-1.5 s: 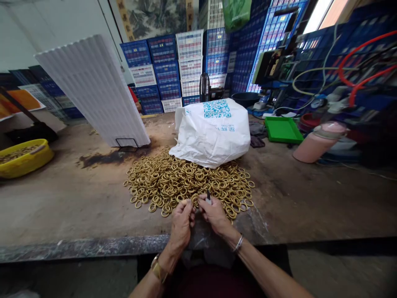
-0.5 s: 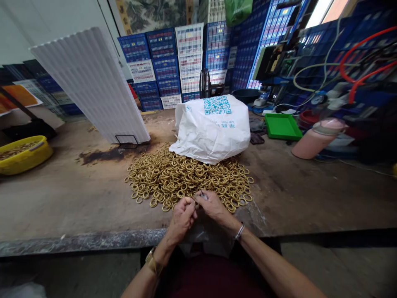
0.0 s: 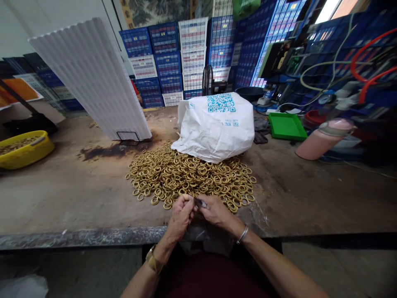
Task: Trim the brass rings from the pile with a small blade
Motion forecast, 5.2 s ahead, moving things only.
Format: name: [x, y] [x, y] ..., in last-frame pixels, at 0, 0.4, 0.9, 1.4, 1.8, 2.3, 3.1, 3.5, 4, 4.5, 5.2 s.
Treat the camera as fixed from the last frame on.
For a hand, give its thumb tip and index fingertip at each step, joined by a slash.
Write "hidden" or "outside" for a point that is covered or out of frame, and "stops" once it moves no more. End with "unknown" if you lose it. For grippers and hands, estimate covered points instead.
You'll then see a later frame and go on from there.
small trimming blade: [200, 203] [200, 202] [206, 226] [210, 215] [214, 210] [211, 212] [202, 224] [202, 216] [194, 204] [206, 207] [213, 210]
bunch of brass rings: [194, 203] [193, 203] [173, 222] [182, 232] [193, 229] hidden hidden hidden hidden hidden hidden
brass ring: hidden [201, 226] [201, 230] [204, 225] [204, 228] [201, 225] [195, 226] [200, 231] [181, 240] [180, 244] hidden
brass ring: hidden hidden hidden hidden hidden hidden hidden hidden hidden [196, 206] [201, 223]
left hand: [194, 199]/[194, 203] [194, 201]/[193, 207] [175, 209]/[175, 210] [184, 217]/[184, 220] [200, 224]/[202, 220] [200, 221]/[200, 225] [195, 221]/[196, 228] [198, 228]/[199, 236] [185, 222]/[187, 220] [186, 219]/[187, 222] [198, 229]/[202, 221]
right hand: [200, 206]/[199, 210] [204, 202]/[201, 204] [203, 231]/[204, 224] [206, 220]/[207, 220] [203, 218]/[206, 218] [200, 215]/[205, 220] [204, 229]/[200, 231] [203, 220]/[198, 216] [200, 209]/[197, 205] [199, 207]/[199, 210] [202, 217]/[205, 222]

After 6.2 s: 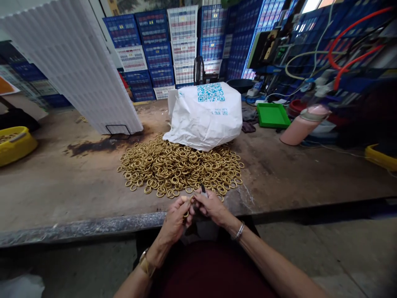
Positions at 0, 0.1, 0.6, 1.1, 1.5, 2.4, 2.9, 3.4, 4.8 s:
small trimming blade: [203, 191] [204, 190] [203, 191] [196, 206] [194, 206] [199, 184] [198, 192] [199, 191] [193, 205]
brass ring: [192, 199] [193, 199] [193, 199] [189, 204] [187, 204] [185, 207] hidden hidden hidden
brass ring: hidden hidden hidden hidden hidden hidden [189, 190] [188, 195] [184, 202]
left hand: [190, 200]/[192, 204] [191, 200]/[193, 204] [192, 199]/[193, 207] [189, 200]/[189, 206] [189, 201]/[188, 208] [182, 202]/[183, 201] [184, 194]/[185, 195] [187, 196]/[185, 199] [185, 199]/[183, 205]
right hand: [194, 194]/[195, 198] [195, 193]/[196, 198] [196, 192]/[196, 197] [200, 208]/[197, 210] [199, 207]/[196, 209] [201, 187]/[200, 185] [195, 193]/[194, 191] [191, 192]/[191, 196] [193, 208]/[190, 210]

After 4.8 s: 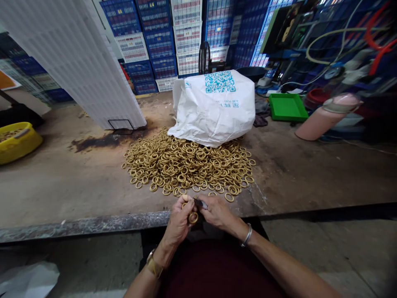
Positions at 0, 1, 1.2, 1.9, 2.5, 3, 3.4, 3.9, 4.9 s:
small trimming blade: [200, 204] [197, 191] [201, 191] [211, 191] [210, 194] [206, 195] [203, 204] [200, 206] [209, 181]
bunch of brass rings: [193, 217] [202, 249] [207, 237] hidden hidden hidden hidden hidden hidden
brass ring: hidden hidden hidden [200, 198] [199, 203] [196, 204] [195, 202] [192, 205] hidden
left hand: [193, 200]/[191, 205] [210, 232]/[206, 237] [207, 233]/[209, 236] [214, 234]/[211, 236] [198, 203]/[199, 208] [196, 204]/[199, 210] [193, 203]/[196, 209] [194, 208]/[196, 215] [189, 195]/[190, 200]
right hand: [201, 207]/[198, 209] [203, 194]/[200, 192] [205, 195]/[202, 193] [202, 198]/[205, 200] [202, 201]/[205, 203] [198, 200]/[201, 204] [203, 206]/[200, 209] [203, 208]/[199, 209] [204, 183]/[203, 185]

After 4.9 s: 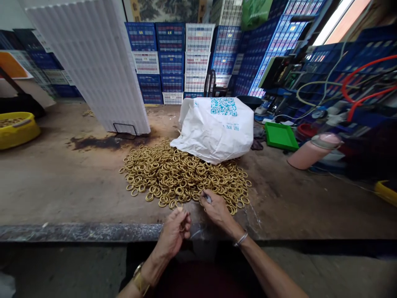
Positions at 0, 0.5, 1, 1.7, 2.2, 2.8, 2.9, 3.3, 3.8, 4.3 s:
small trimming blade: [207, 197] [204, 204] [203, 204] [202, 206] [195, 216] [194, 198] [192, 196] [198, 195] [203, 203] [203, 204]
brass ring: [202, 196] [192, 209] [192, 209] [191, 214] [189, 214] [183, 223] [182, 222] [179, 222] hidden hidden
left hand: [187, 209]/[187, 214] [190, 208]/[190, 211] [191, 212]/[191, 213] [191, 215]/[190, 220] [189, 212]/[189, 220] [185, 215]/[184, 223] [182, 215]/[182, 220] [180, 209]/[180, 215] [188, 200]/[188, 204] [189, 204]/[189, 207]
right hand: [202, 198]/[200, 200] [194, 208]/[196, 211] [194, 204]/[194, 212] [193, 207]/[193, 213] [195, 219]/[191, 223] [196, 202]/[194, 198] [194, 198]/[194, 195] [197, 195]/[195, 195] [195, 202]/[193, 204] [193, 204]/[192, 208]

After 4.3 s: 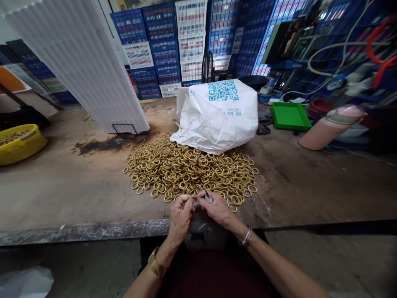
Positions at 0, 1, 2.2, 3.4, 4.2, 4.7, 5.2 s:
small trimming blade: [208, 197] [201, 206] [203, 191] [201, 197] [198, 204] stops
bunch of brass rings: [195, 202] [193, 205] [185, 216] [192, 214] [188, 213] stops
left hand: [193, 198]/[194, 201] [193, 202]/[194, 210] [187, 202]/[187, 204] [194, 201]/[193, 207] [189, 201]/[188, 206] stops
right hand: [197, 198]/[197, 202] [201, 207]/[198, 211] [202, 193]/[200, 190] [195, 197]/[196, 202] [202, 206]/[198, 206] stops

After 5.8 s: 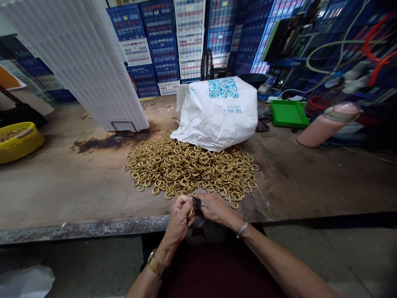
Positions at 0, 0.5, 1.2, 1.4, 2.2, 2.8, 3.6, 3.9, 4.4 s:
small trimming blade: [198, 202] [206, 191] [207, 192] [195, 190] [202, 188] [210, 190] [207, 191] [210, 191] [200, 204]
bunch of brass rings: [190, 212] [185, 215] [192, 250] [185, 250] hidden hidden hidden hidden hidden
brass ring: hidden hidden hidden hidden [194, 189] [197, 196] [196, 199] [197, 199] [194, 203]
left hand: [191, 199]/[189, 205] [188, 200]/[187, 204] [197, 233]/[193, 240] [194, 238]/[191, 245] unknown
right hand: [202, 204]/[198, 206] [200, 193]/[199, 199] [201, 192]/[197, 191] [197, 193]/[193, 188] [197, 188]/[196, 191] [199, 194]/[202, 197] [197, 195]/[200, 199] [201, 193]/[200, 197] [203, 207]/[199, 209]

